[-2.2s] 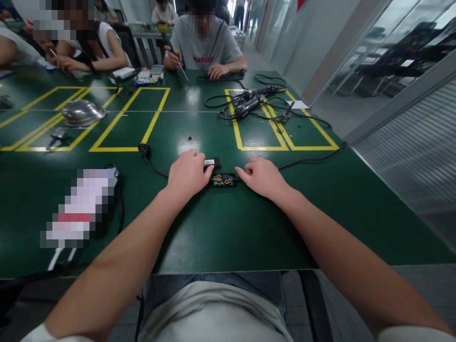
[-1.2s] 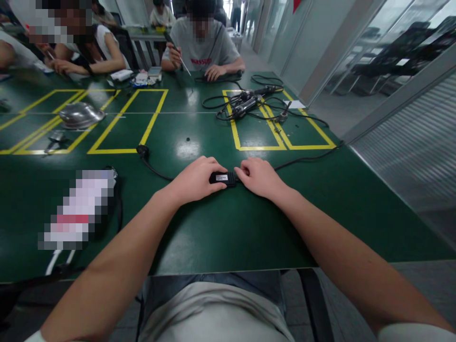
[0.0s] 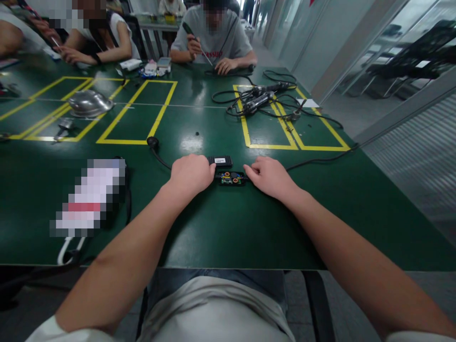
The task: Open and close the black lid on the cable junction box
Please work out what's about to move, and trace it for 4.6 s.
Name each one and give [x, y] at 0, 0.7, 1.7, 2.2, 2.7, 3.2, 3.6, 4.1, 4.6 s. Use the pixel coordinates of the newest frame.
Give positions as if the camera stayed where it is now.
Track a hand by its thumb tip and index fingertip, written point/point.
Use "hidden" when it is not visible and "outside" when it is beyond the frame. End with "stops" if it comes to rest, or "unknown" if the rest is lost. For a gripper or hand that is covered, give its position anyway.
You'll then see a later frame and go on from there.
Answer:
black junction box lid with white label: [220, 161] [220, 161] [233, 176] [225, 165] [224, 164] [224, 164] [224, 162] [235, 176] [233, 176]
left hand: [213, 164]/[202, 172] [217, 167]/[207, 165] [231, 184]/[238, 173] [223, 168]/[228, 159] [213, 166]/[203, 175] [216, 166]/[204, 172] [220, 165]/[222, 157] [229, 182]/[231, 172] [228, 181]/[230, 173]
right hand: [243, 168]/[255, 181] [242, 167]/[256, 181] [247, 165]/[248, 175] [245, 166]/[249, 177] [241, 168]/[253, 181] [242, 168]/[254, 181] [243, 167]/[251, 179] [245, 166]/[247, 175] [245, 167]/[248, 177]

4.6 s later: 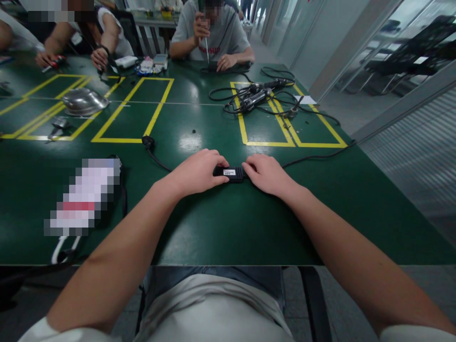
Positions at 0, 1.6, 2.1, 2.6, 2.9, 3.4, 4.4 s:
black junction box lid with white label: [230, 173] [230, 172] [230, 172] [230, 172] [230, 172] [230, 172] [218, 156]
left hand: [225, 178]/[227, 170] [287, 314]/[320, 329] outside [247, 276]/[276, 241] [249, 267]/[248, 231] [262, 253]/[258, 216] [221, 161]/[220, 153]

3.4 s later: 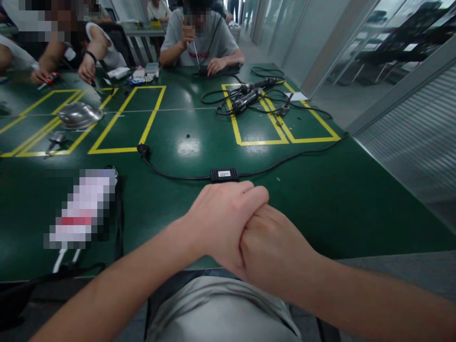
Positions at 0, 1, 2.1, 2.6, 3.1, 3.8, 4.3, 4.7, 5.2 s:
black junction box lid with white label: [224, 174] [213, 159] [210, 161] [210, 161] [210, 161] [225, 175] [226, 174] [226, 175] [202, 161]
left hand: [260, 253]/[254, 216] [216, 164]/[216, 156] [203, 165]/[192, 180] [208, 168]/[195, 179] [208, 167]/[196, 164] [223, 181]/[229, 170] [222, 180]/[228, 168] [221, 182]/[227, 169] [199, 166]/[200, 156]
right hand: [222, 238]/[216, 235] [235, 164]/[240, 172] [236, 165]/[256, 175] [235, 167]/[254, 177] [235, 165]/[252, 176] [235, 162]/[248, 174] [234, 163]/[246, 175] [234, 165]/[246, 176] [236, 166]/[247, 178]

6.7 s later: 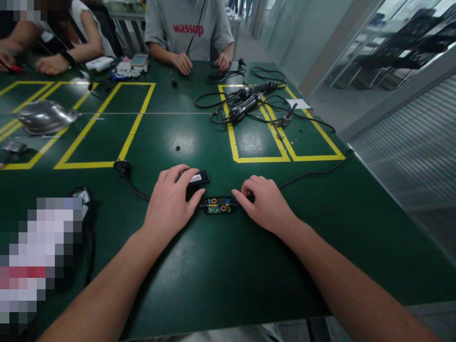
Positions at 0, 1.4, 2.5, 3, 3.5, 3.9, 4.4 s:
black junction box lid with white label: [195, 180] [202, 181] [203, 180] [217, 182] [221, 199] [201, 181] [202, 181]
left hand: [198, 188]/[197, 173] [199, 187]/[205, 178] [196, 188]/[189, 183] [208, 190]/[217, 175] [217, 207]/[225, 198] [198, 186]/[201, 177] [200, 190]/[187, 203]
right hand: [231, 191]/[244, 201] [234, 188]/[241, 201] [231, 188]/[248, 202] [239, 184]/[242, 196] [238, 186]/[242, 197] [236, 185]/[244, 199] [231, 188]/[246, 203]

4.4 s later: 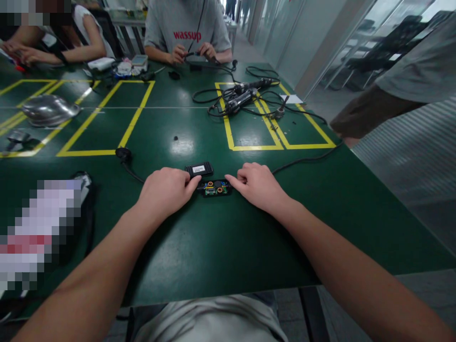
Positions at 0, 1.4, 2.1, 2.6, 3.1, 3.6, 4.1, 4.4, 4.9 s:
black junction box lid with white label: [199, 170] [216, 179] [217, 186] [217, 183] [218, 182] [218, 182] [217, 185] [217, 182] [218, 180]
left hand: [197, 178]/[184, 191] [211, 188]/[218, 173] [211, 197]/[218, 182] [213, 194]/[217, 181] [212, 192]/[217, 179] [212, 192]/[219, 178] [212, 195]/[219, 181] [213, 189]/[216, 175] [214, 186]/[216, 175]
right hand: [227, 177]/[242, 190] [234, 170]/[227, 173] [218, 196]/[216, 184] [217, 199]/[213, 181] [219, 193]/[213, 177] [219, 193]/[214, 179] [217, 194]/[215, 183] [219, 186]/[217, 180] [219, 188]/[217, 176]

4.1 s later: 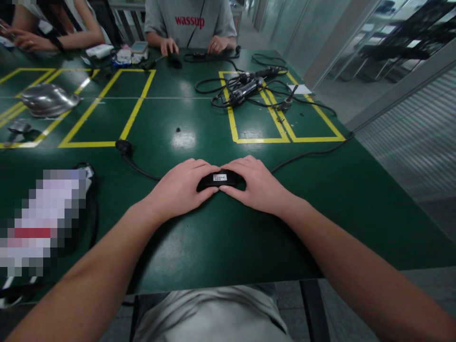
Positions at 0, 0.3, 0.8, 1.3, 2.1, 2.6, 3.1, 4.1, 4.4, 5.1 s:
black junction box lid with white label: [220, 178] [220, 175] [221, 173] [221, 175] [204, 162] [205, 162] [205, 162] [217, 167] [219, 174] [220, 175]
left hand: [215, 188]/[222, 174] [216, 181]/[219, 168] [217, 179]/[219, 168] [216, 182]/[221, 171] [198, 162]/[195, 168] [199, 165]/[190, 178] [200, 170]/[191, 181] [212, 173]/[218, 164] [215, 179]/[222, 174] [216, 181]/[224, 173]
right hand: [219, 187]/[217, 176] [222, 179]/[220, 173] [222, 181]/[220, 168] [222, 183]/[219, 170] [235, 165]/[243, 180] [235, 165]/[247, 178] [234, 168]/[248, 180] [237, 159]/[233, 174] [233, 162]/[227, 172] [226, 172]/[221, 171]

